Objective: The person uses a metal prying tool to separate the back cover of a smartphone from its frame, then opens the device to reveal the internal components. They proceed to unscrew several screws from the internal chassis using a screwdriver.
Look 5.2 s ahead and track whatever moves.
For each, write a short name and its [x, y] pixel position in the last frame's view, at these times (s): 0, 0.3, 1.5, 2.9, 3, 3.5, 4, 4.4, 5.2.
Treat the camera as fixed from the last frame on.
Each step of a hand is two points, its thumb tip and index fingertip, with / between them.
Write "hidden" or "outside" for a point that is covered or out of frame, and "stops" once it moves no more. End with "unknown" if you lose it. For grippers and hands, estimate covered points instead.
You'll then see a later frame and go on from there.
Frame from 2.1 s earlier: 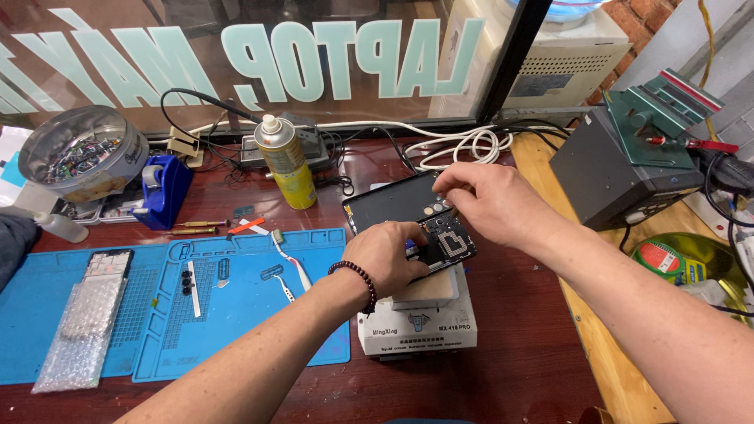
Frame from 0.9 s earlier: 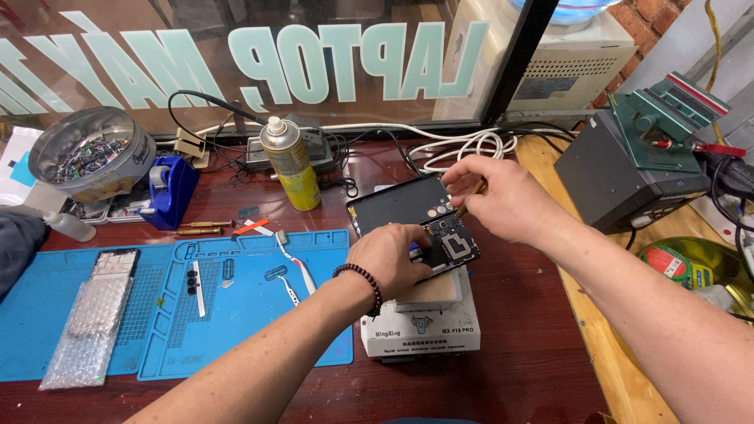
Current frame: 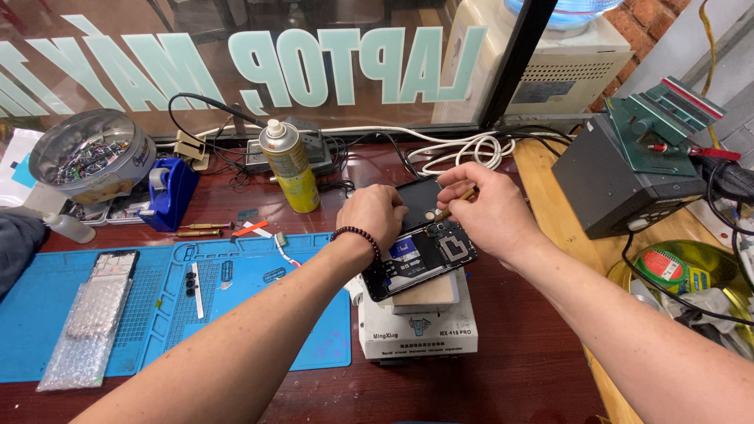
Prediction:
gold precision screwdriver: [455, 205] [455, 206] hidden hidden hidden [441, 200] [458, 196] [501, 211] [486, 208]
left hand: [402, 211]/[399, 204] [410, 240]/[410, 228] [427, 281]/[430, 252] [425, 279]/[426, 245] [425, 280]/[425, 244] [426, 281]/[426, 246] [422, 224]/[419, 222] [401, 206]/[399, 198] [425, 277]/[428, 247]
right hand: [451, 203]/[439, 184] [453, 203]/[441, 182] [424, 203]/[405, 194] [434, 202]/[416, 190] [435, 202]/[418, 188] [438, 200]/[421, 190] [453, 193]/[447, 170] [495, 205]/[488, 189] [483, 203]/[475, 187]

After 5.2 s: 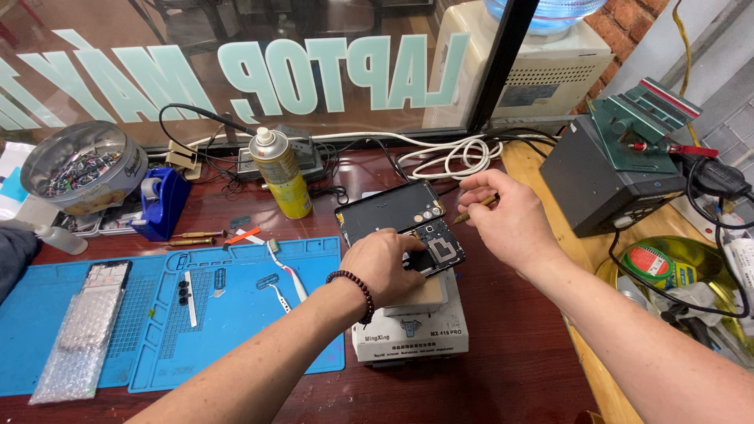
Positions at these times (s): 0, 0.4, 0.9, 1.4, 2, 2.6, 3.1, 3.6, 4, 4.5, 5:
gold precision screwdriver: [475, 210] [455, 203] hidden hidden hidden [456, 207] [478, 201] [475, 208] [488, 206] [509, 220] [509, 220]
left hand: [416, 279]/[419, 250] [417, 283]/[418, 251] [420, 286]/[420, 253] [422, 286]/[421, 254] [421, 286]/[421, 253] [420, 284]/[420, 251] [422, 276]/[418, 251] [435, 267]/[431, 263] [429, 240]/[437, 228] [449, 229]/[460, 219] [454, 246]/[464, 226]
right hand: [472, 205]/[463, 189] [453, 204]/[454, 197] [442, 205]/[429, 195] [452, 199]/[433, 190] [450, 201]/[433, 189] [459, 202]/[437, 189] [473, 197]/[463, 177] [472, 201]/[462, 183] [484, 197]/[476, 181] [504, 213]/[499, 197] [504, 211]/[496, 196]

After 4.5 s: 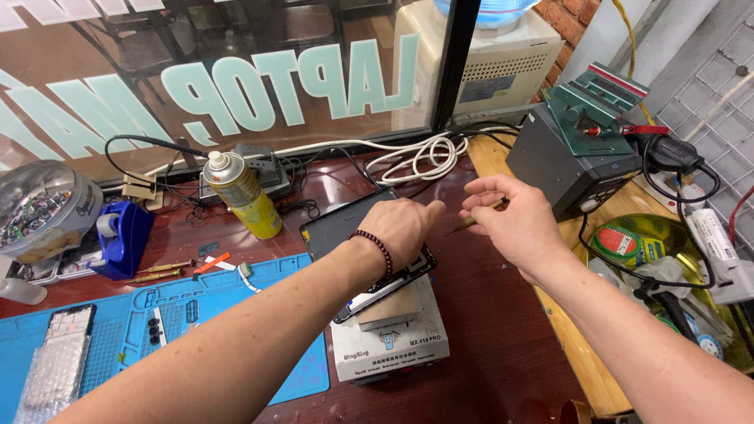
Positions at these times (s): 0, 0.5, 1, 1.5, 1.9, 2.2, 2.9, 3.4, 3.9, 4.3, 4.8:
gold precision screwdriver: [479, 216] [479, 216] [477, 220] [472, 222] [450, 212] [443, 211] [440, 203] stops
opened black smartphone: [379, 283] [379, 283] [379, 283] [379, 283] [379, 283] [379, 283] [378, 269] stops
left hand: [421, 231]/[432, 219] [429, 247]/[437, 226] [418, 235]/[428, 210] [349, 205]/[356, 181] [332, 202]/[336, 188] [330, 202]/[335, 188] [395, 297]/[401, 255] [387, 293]/[402, 259] stops
right hand: [473, 209]/[467, 193] [472, 207]/[464, 193] [469, 211]/[462, 198] [465, 214]/[459, 200] [445, 203]/[439, 191] [437, 202]/[431, 192] [436, 194]/[429, 185] stops

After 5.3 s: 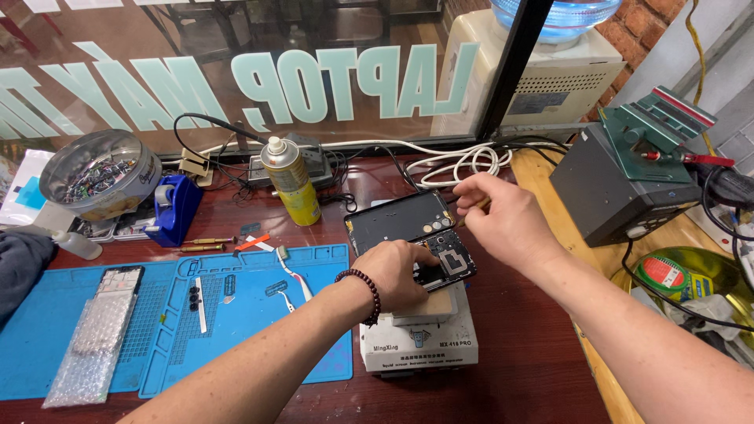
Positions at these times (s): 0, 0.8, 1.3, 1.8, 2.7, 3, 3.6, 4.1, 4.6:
gold precision screwdriver: [475, 210] [462, 212] [459, 211] hidden hidden hidden [474, 209] [491, 205] [521, 239]
left hand: [419, 295]/[434, 265] [422, 298]/[433, 269] [422, 297]/[433, 268] [421, 297]/[432, 267] [422, 298]/[434, 267] [423, 294]/[435, 265] [422, 293]/[436, 265] [429, 269]/[430, 250] [436, 229]/[444, 226]
right hand: [470, 206]/[459, 194] [453, 207]/[463, 205] [458, 207]/[437, 190] [460, 197]/[449, 189] [457, 207]/[443, 191] [449, 200]/[447, 189] [469, 203]/[460, 190] [487, 198]/[481, 181] [520, 226]/[516, 213]

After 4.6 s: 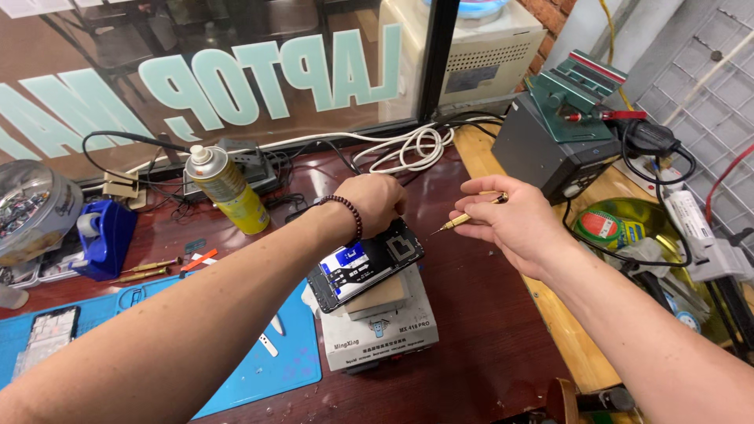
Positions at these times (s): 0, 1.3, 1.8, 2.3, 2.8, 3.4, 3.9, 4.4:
gold precision screwdriver: [469, 214] [465, 220] [450, 243] [445, 238] [433, 225] [422, 223] hidden hidden
opened black smartphone: [366, 264] [366, 264] [381, 257] [380, 255] [370, 245] stops
left hand: [390, 217]/[397, 213] [336, 224]/[329, 214] [386, 292]/[392, 269] [378, 287]/[376, 248] [366, 281]/[366, 239] [373, 269]/[368, 237] [384, 265]/[384, 239] [389, 268]/[386, 241]
right hand: [465, 202]/[462, 190] [458, 209]/[457, 193] [447, 233]/[443, 214] [438, 227]/[434, 214] [427, 215]/[421, 203] [407, 221]/[405, 210] [386, 232]/[365, 227] [388, 223]/[374, 218]

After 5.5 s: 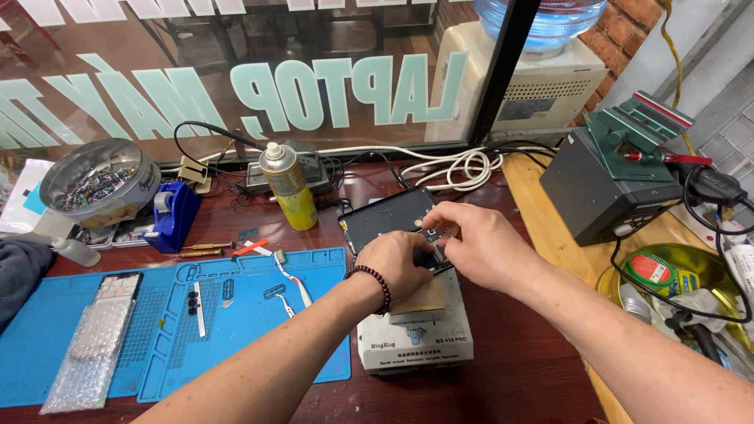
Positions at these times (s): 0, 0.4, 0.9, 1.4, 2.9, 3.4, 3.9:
gold precision screwdriver: [450, 236] [472, 232] [495, 235] [496, 242] [488, 233] hidden hidden
left hand: [424, 278]/[430, 252] [427, 269]/[433, 258] [436, 257]/[448, 241] [433, 274]/[444, 251] [424, 279]/[436, 257] stops
right hand: [447, 242]/[429, 225] [465, 233]/[457, 214] [491, 230]/[484, 213] [494, 235]/[489, 218] [484, 226]/[478, 214] [456, 222]/[450, 215] [458, 226]/[441, 218]

